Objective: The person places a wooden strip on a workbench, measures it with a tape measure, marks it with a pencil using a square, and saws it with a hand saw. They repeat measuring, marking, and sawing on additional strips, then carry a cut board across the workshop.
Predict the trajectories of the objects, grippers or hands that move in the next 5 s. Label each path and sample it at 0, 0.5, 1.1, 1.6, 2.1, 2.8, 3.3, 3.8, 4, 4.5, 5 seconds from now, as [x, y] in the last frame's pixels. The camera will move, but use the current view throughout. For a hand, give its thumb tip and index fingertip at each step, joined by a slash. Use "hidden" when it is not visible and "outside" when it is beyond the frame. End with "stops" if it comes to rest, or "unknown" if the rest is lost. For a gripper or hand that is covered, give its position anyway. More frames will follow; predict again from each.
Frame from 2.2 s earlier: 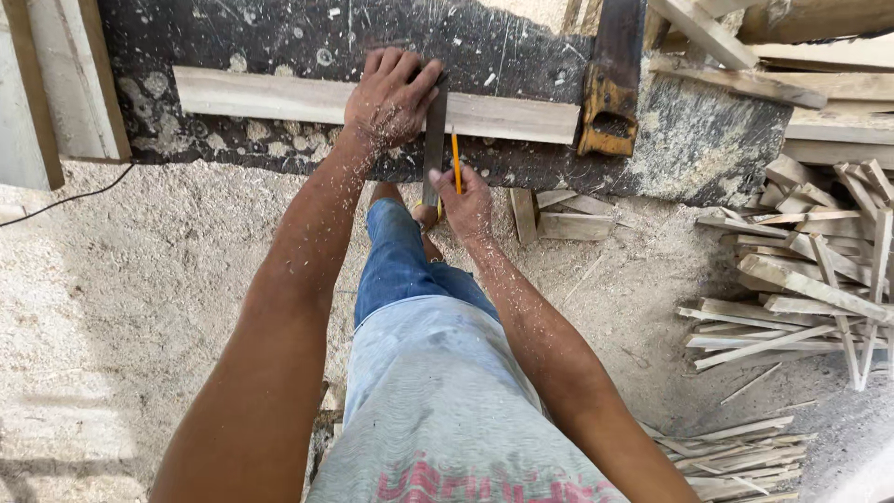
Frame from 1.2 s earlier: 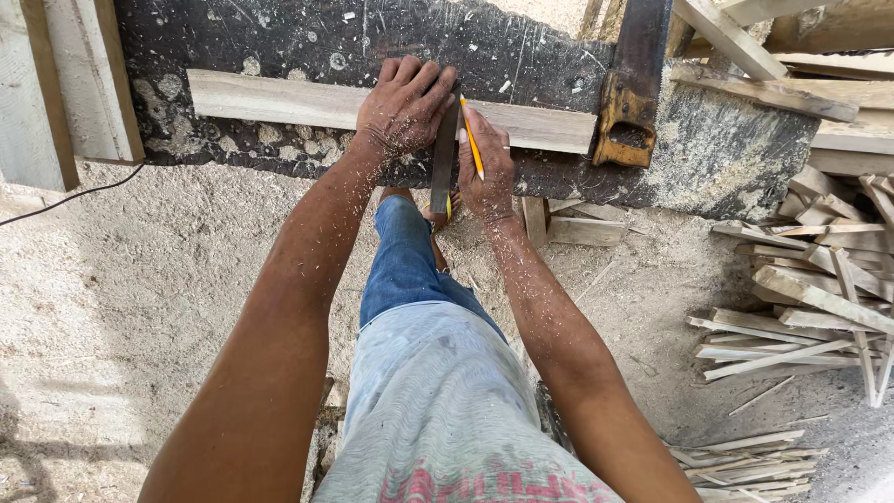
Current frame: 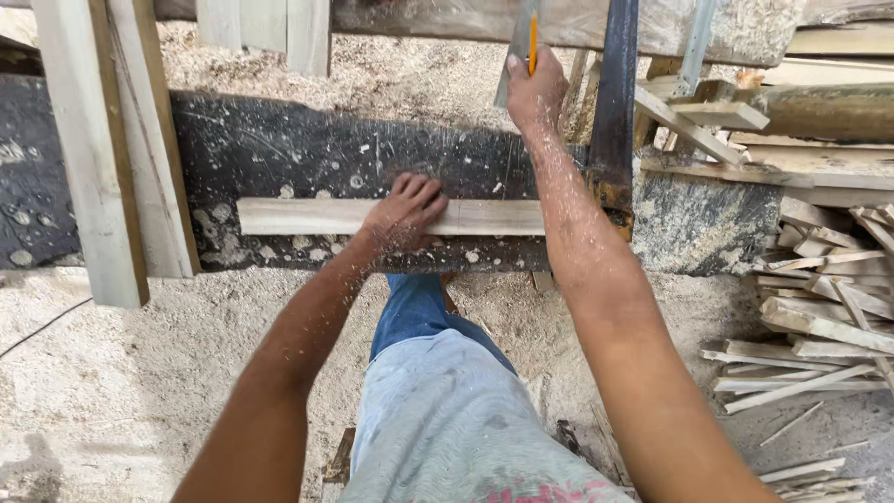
pale grey-beige wooden strip: [363, 217] [369, 226] [394, 219] [468, 282] [622, 267] [730, 198] [724, 186] [709, 188] stops
hand saw with wooden handle: [615, 112] [615, 112] [580, 128] [543, 146] [686, 276] [665, 214] [649, 183] [652, 168] [646, 173] [638, 165] [638, 162]
orange pencil: [532, 45] outside [531, 28] hidden hidden hidden hidden hidden hidden hidden hidden
metal try square with black handle: [517, 56] [513, 12] [513, 12] hidden hidden hidden hidden hidden hidden hidden hidden
left hand: [439, 245]/[446, 194] [442, 246]/[443, 206] [431, 244]/[437, 201] [486, 299]/[490, 262] [625, 283]/[643, 254] [762, 214]/[798, 174] [775, 197]/[759, 147] [775, 182]/[736, 159] [768, 182]/[737, 156] [762, 185]/[729, 159] [765, 183]/[730, 159]
right hand: [509, 41]/[519, 46] outside [571, 208]/[589, 215] [617, 314]/[625, 314] [723, 402]/[728, 405] [780, 338]/[780, 337] [782, 316]/[775, 313] [824, 289]/[817, 264] [811, 282]/[803, 255] [790, 267]/[788, 244] [778, 264]/[780, 242]

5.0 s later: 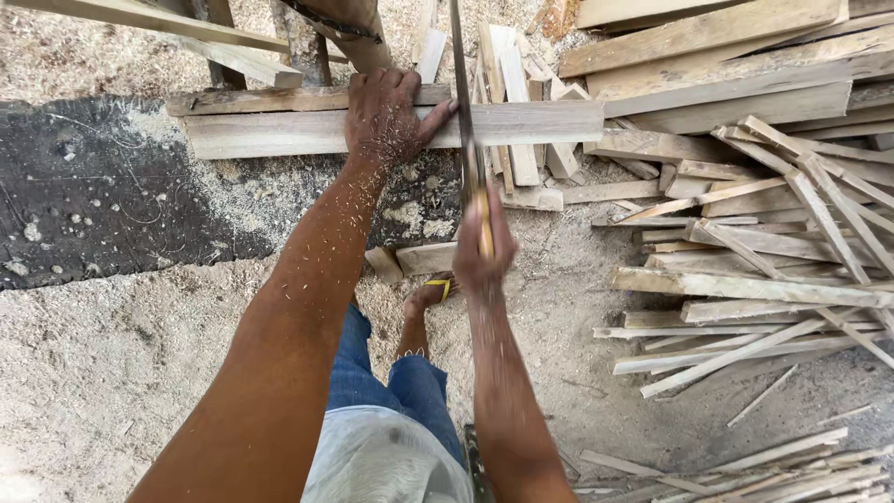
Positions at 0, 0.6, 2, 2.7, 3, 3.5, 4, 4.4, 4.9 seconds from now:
hand saw with wooden handle: [467, 119] [464, 83] [467, 182] [458, 73] [465, 182] [468, 188] [469, 200] [472, 239] [471, 226]
right hand: [477, 212]/[486, 182] [470, 168]/[486, 139] [476, 290]/[484, 260] [459, 165]/[471, 136] [481, 295]/[489, 264] [482, 303]/[490, 272] [488, 315]/[497, 283] [488, 362]/[505, 324] [486, 358]/[506, 324]

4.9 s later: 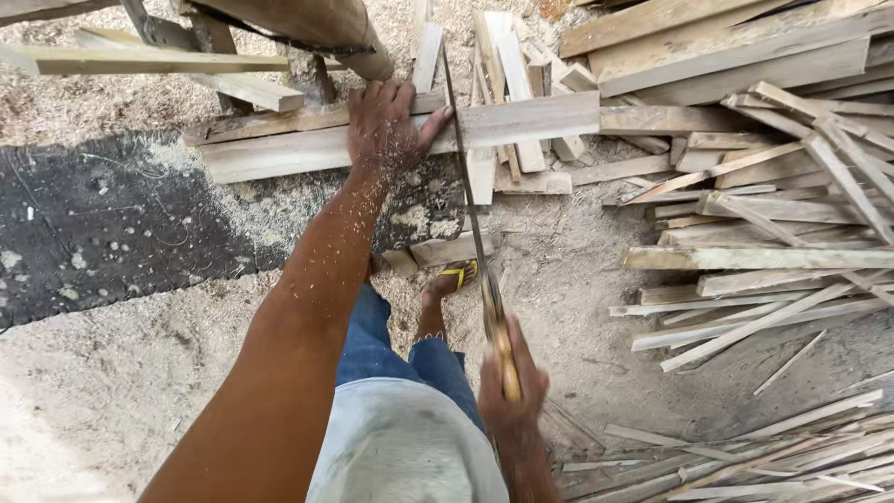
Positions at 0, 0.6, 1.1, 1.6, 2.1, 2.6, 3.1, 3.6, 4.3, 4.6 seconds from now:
pale grey-beige wooden strip: [388, 141] [389, 141] [388, 139] [386, 138] [381, 139] [327, 141] [306, 223] [268, 238] outside outside
hand saw with wooden handle: [475, 224] [476, 224] [476, 230] [478, 241] [482, 271] [489, 185] [484, 264] [316, 312] [76, 75] [76, 75]
left hand: [445, 112]/[407, 95] [446, 109]/[406, 88] [446, 110]/[407, 91] [447, 107]/[404, 82] [447, 109]/[407, 92] [448, 105]/[406, 74] [415, 209]/[365, 134] [292, 260]/[244, 237] [40, 303]/outside outside
right hand: [497, 349]/[514, 315] [505, 334]/[511, 302] [498, 339]/[509, 304] [498, 349]/[511, 314] [511, 385]/[521, 351] [485, 262]/[500, 236] [485, 341]/[509, 312] [423, 385]/[415, 378] [109, 265]/[107, 222] outside

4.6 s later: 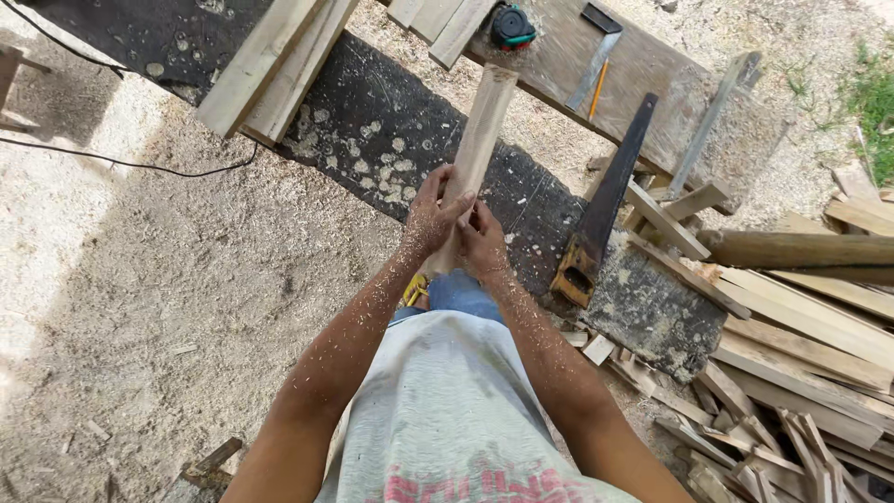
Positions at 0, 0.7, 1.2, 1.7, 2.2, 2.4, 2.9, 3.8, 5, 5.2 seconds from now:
pale grey-beige wooden strip: [469, 165] outside outside outside stops
cream wooden strip: [261, 56] [261, 56] [343, 42] [430, 48] [451, 104] [427, 163] [447, 199] [454, 181] stops
orange pencil: [598, 89] [598, 89] [598, 89] [598, 89] [598, 89] [598, 89] [601, 109] [485, 137] [545, 169] [553, 166]
black, teal and orange tape measure: [511, 27] [511, 27] [511, 27] [511, 27] [511, 27] [511, 27] [511, 27] [460, 154] [466, 182] [494, 205]
left hand: [469, 198]/[449, 171] [359, 97]/[342, 74] [351, 70]/[316, 30] [402, 116]/[374, 83] [484, 163]/[441, 147] [459, 168]/[419, 181] [486, 194]/[473, 219] [467, 162]/[457, 165] [435, 162]/[465, 176] [463, 183]/[498, 197]
right hand: [459, 219]/[462, 197] outside [451, 30]/[475, 29] [413, 47]/[447, 23] [533, 106]/[541, 99] [593, 115]/[611, 103] [586, 113]/[598, 122] [468, 161]/[471, 171] [535, 183]/[531, 190] [553, 165]/[531, 180]

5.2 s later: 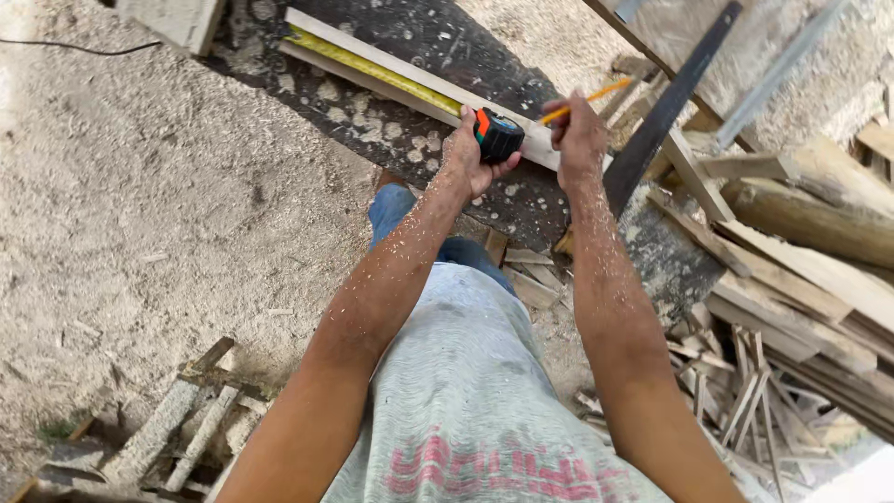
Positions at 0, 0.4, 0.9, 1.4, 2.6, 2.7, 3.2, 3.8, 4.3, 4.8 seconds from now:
orange pencil: [584, 101] [554, 97] [548, 101] [585, 87] [674, 10] [671, 15] [519, 172] [546, 171] [514, 166] [503, 198]
metal try square with black handle: [629, 8] hidden hidden hidden outside [643, 1] [500, 111] [482, 153] stops
black, teal and orange tape measure: [497, 136] [544, 169] [540, 173] [540, 172] outside outside hidden hidden hidden hidden
left hand: [461, 100]/[503, 118] [522, 124]/[561, 141] [518, 128]/[557, 146] [510, 135]/[546, 154] outside outside [507, 68]/[503, 22] [500, 113]/[517, 79] [500, 114]/[510, 84] [500, 114]/[510, 86]
right hand: [581, 89]/[548, 106] [512, 111]/[513, 108] [505, 117]/[509, 112] [534, 88]/[534, 89] [630, 8]/[666, 31] [628, 3]/[656, 28] [480, 159]/[481, 160] [536, 159]/[518, 155] [500, 160]/[514, 135] [487, 189]/[485, 177]

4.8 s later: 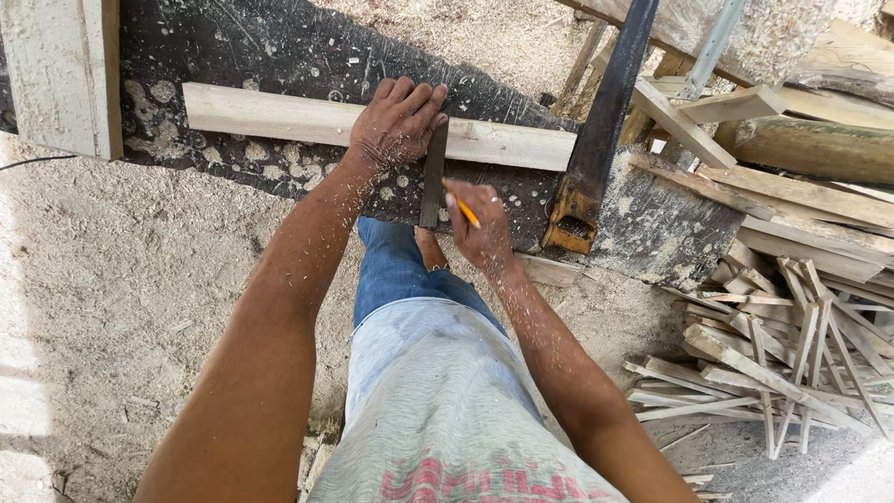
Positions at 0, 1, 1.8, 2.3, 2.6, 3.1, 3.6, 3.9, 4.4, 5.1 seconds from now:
cream wooden strip: [380, 127] [375, 128] [381, 131] [399, 171] [532, 245] [696, 257] [730, 233] [718, 223] stops
hand saw with wooden handle: [601, 123] [601, 123] [587, 131] [591, 191] [610, 258] [679, 295] [700, 271] [724, 263] [733, 248] [709, 276]
orange pencil: [462, 207] outside hidden hidden hidden hidden hidden hidden hidden hidden
metal try square with black handle: [434, 165] outside hidden hidden hidden hidden hidden hidden hidden hidden
left hand: [443, 116]/[444, 84] [439, 117]/[421, 72] [434, 108]/[414, 63] [414, 190]/[415, 147] [532, 259]/[550, 224] [682, 259]/[707, 231] [710, 234]/[738, 203] [738, 206]/[720, 175] [735, 213]/[709, 181] [733, 213]/[711, 186]
right hand: [449, 199]/[444, 185] outside [533, 224]/[562, 222] [597, 296]/[597, 306] [610, 382]/[611, 384] [677, 396]/[675, 397] [700, 360]/[698, 362] [731, 342]/[729, 341] [774, 326]/[777, 305] [750, 354]/[751, 331]

